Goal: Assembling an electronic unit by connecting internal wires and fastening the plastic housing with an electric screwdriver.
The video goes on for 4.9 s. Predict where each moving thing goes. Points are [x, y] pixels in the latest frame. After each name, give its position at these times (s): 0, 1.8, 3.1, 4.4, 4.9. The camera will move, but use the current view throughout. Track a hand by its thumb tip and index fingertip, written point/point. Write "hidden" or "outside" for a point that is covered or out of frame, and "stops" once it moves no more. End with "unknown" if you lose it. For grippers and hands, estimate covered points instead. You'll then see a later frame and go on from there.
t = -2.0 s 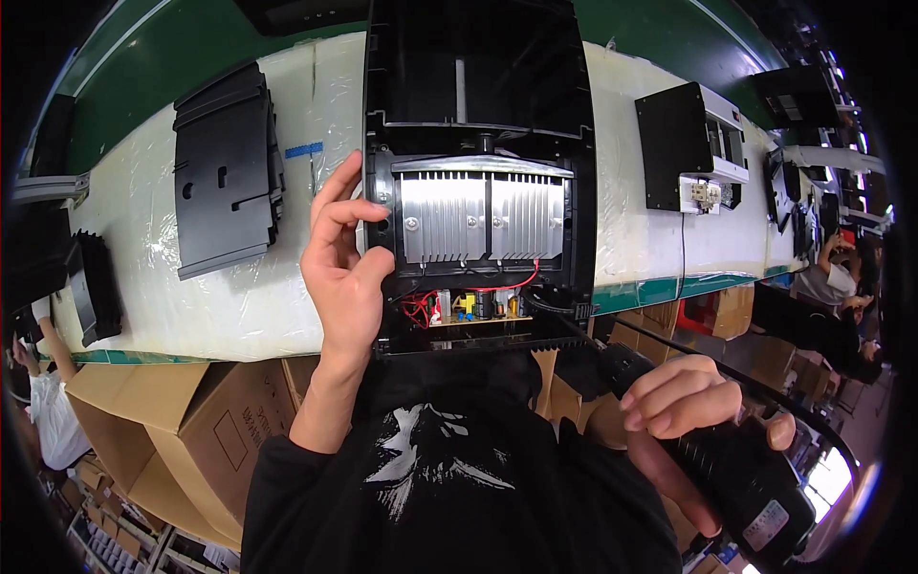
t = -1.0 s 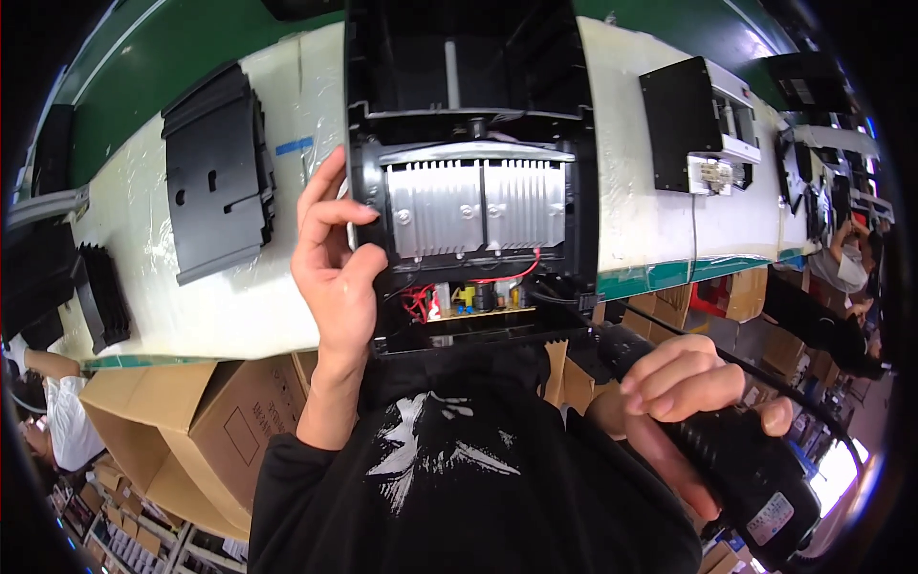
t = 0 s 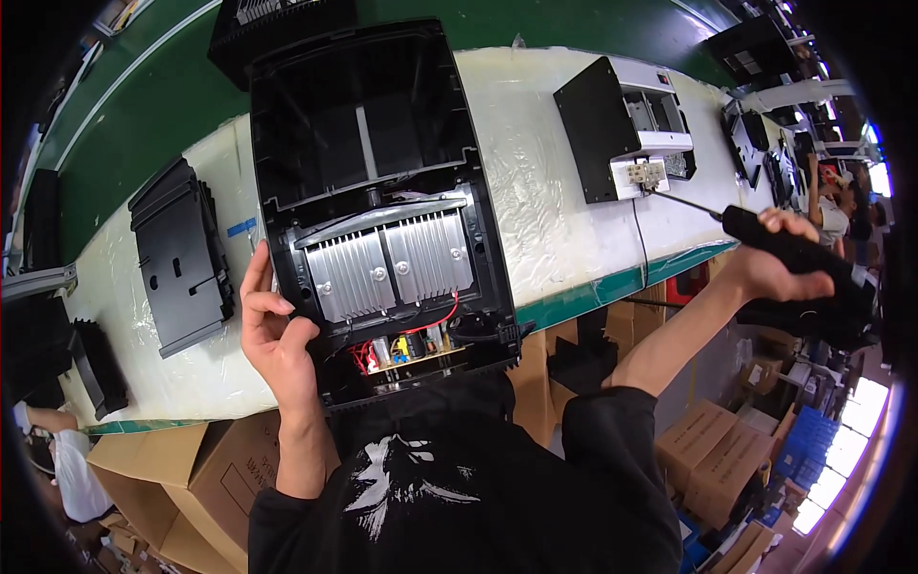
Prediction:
black plastic housing with silver heatsinks: [379, 218] [369, 234] hidden [373, 227] [422, 212]
black electric screwdriver: [793, 255] [459, 533] [419, 519] [554, 551] [735, 433]
left hand: [304, 324]/[284, 313] [340, 310]/[291, 238] unknown
right hand: [826, 297]/[811, 220] [430, 562]/outside [385, 531]/[390, 532] outside [758, 420]/[788, 395]

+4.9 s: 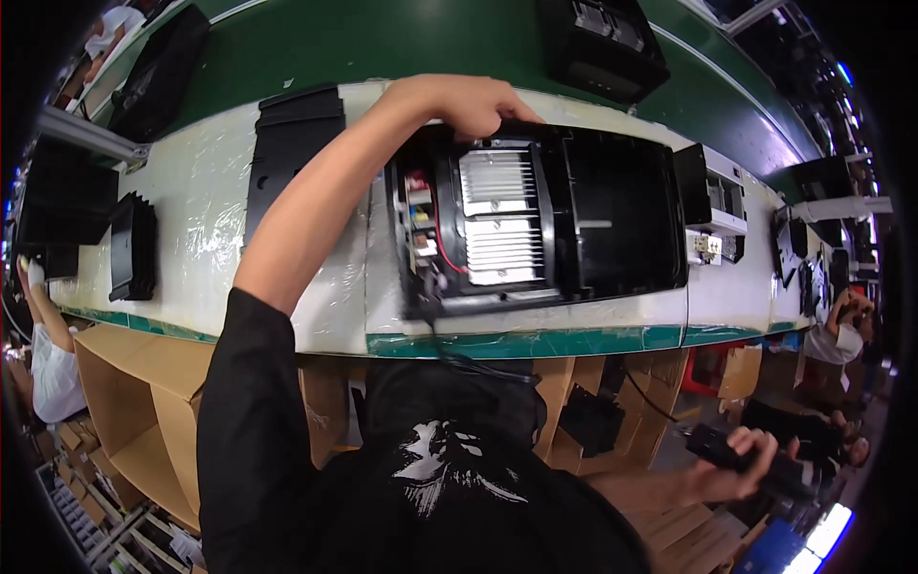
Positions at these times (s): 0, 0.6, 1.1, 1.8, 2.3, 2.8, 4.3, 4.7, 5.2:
black plastic housing with silver heatsinks: [542, 218] [550, 250] [512, 242] [511, 242] [509, 244] [512, 247] [502, 257] [504, 257] [510, 255]
black electric screwdriver: [746, 459] [674, 377] [638, 372] [803, 338] [801, 182] [844, 339] [710, 289] [708, 291] [700, 286]
left hand: [480, 128]/[542, 132] [615, 184]/[629, 207] [589, 202]/[608, 213] [440, 321]/[410, 236] [434, 325]/[410, 237] [440, 323]/[416, 236] [427, 345]/[396, 261] [427, 344]/[399, 259] [432, 345]/[407, 258]
right hand: [767, 446]/[791, 431] [639, 377]/[671, 351] [612, 384]/[641, 343] [818, 389]/[814, 318] [823, 169]/[803, 170] unknown

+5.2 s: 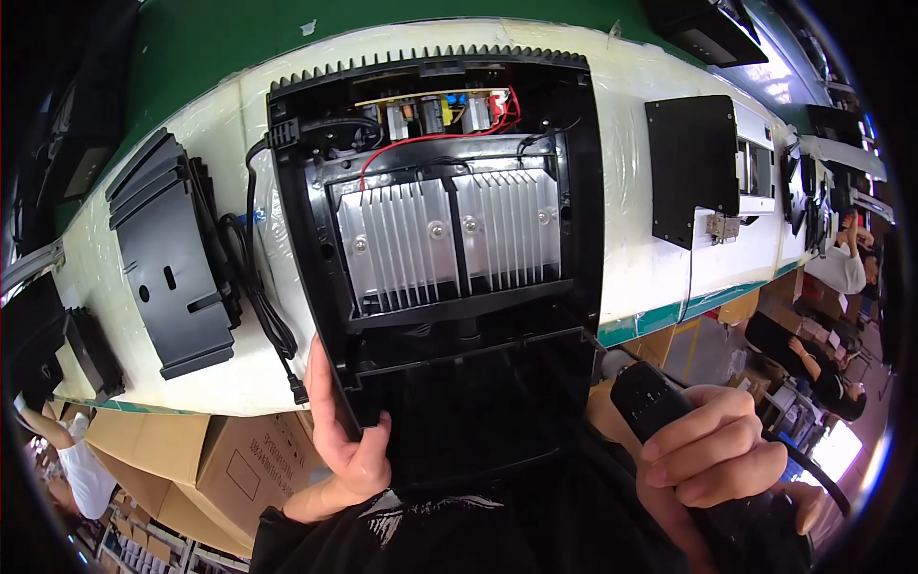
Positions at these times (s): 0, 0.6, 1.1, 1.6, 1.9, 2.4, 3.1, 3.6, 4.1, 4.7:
black plastic housing with silver heatsinks: [452, 287] [448, 282] [450, 285] [449, 284] [446, 283] [455, 312] [434, 317] [430, 307] stops
black electric screwdriver: [700, 462] [723, 482] [800, 493] [819, 373] [856, 276] [867, 256] hidden outside outside outside
left hand: [376, 424]/[316, 340] [378, 418]/[318, 333] [372, 412]/[312, 323] [380, 419]/[318, 341] [381, 422]/[320, 342] [391, 412]/[339, 334] [387, 415]/[342, 342] [391, 419]/[345, 342] unknown
right hand: [653, 499]/[718, 475] outside/[814, 484] [776, 565]/[830, 498] [822, 433]/[846, 356] unknown

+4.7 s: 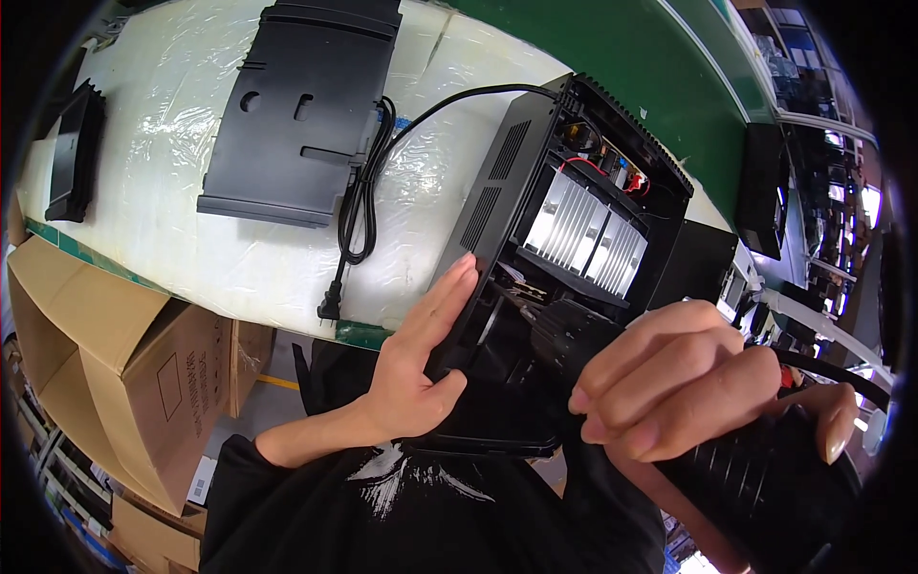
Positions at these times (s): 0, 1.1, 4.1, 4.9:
black electric screwdriver: [703, 423] [701, 441] [682, 505] [668, 509]
left hand: [446, 363]/[475, 270] [452, 354]/[473, 266] [462, 330]/[478, 311] unknown
right hand: [701, 514]/[651, 431] outside/[821, 453] outside/[745, 502] outside/[731, 505]

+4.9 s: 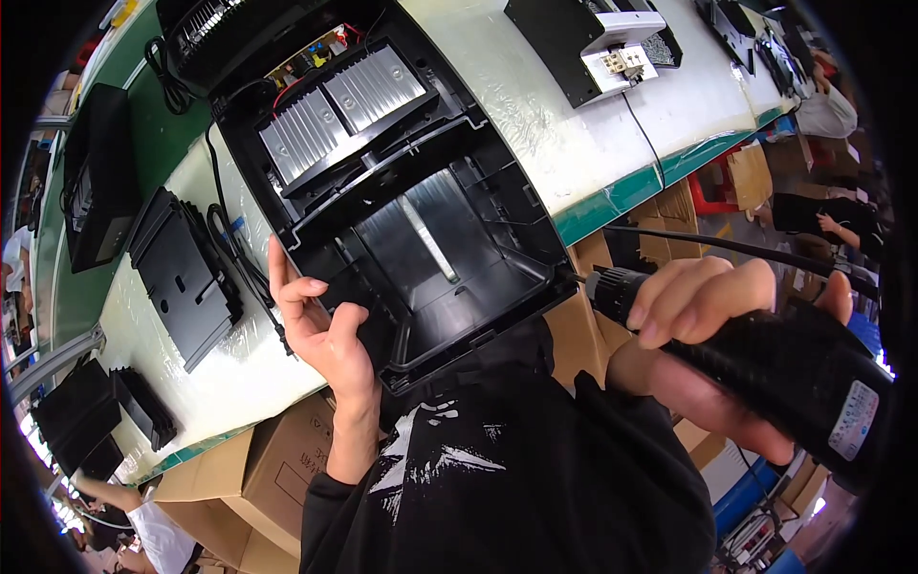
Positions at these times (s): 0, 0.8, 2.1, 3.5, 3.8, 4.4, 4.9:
black plastic housing with silver heatsinks: hidden [376, 181] [377, 180] [347, 198] [342, 201] [345, 200] [353, 199]
black electric screwdriver: [734, 352] [719, 347] outside hidden hidden [873, 359] [848, 351]
right hand: [764, 498]/[859, 265] [738, 475]/[796, 269] unknown

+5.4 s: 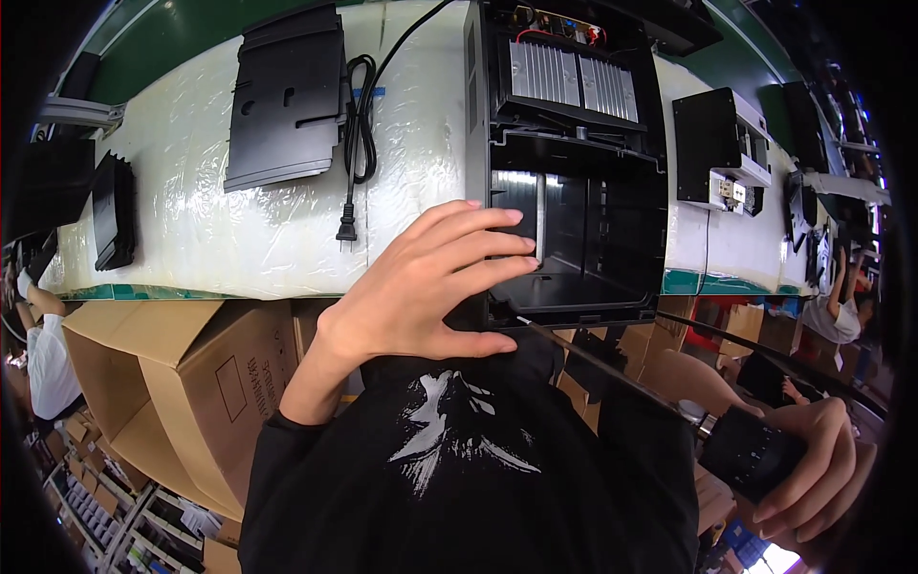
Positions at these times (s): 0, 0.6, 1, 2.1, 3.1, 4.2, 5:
black plastic housing with silver heatsinks: [571, 155] [573, 163] [573, 163] [580, 161] [576, 165] [577, 145] [553, 160]
black electric screwdriver: [782, 471] [680, 455] [649, 432] [593, 444] [615, 436] [643, 454] [727, 271]
left hand: [507, 339]/[533, 265] [502, 335]/[517, 298] [502, 333]/[519, 296] [511, 338]/[523, 298] [503, 334]/[521, 297] [507, 329]/[527, 286] [426, 125]/[409, 80]
right hand: [783, 558]/[807, 537] [725, 523]/[714, 471] [730, 491]/[659, 445] [693, 520]/[553, 464] [717, 514]/[592, 454] [698, 532]/[674, 454] [739, 256]/[734, 260]

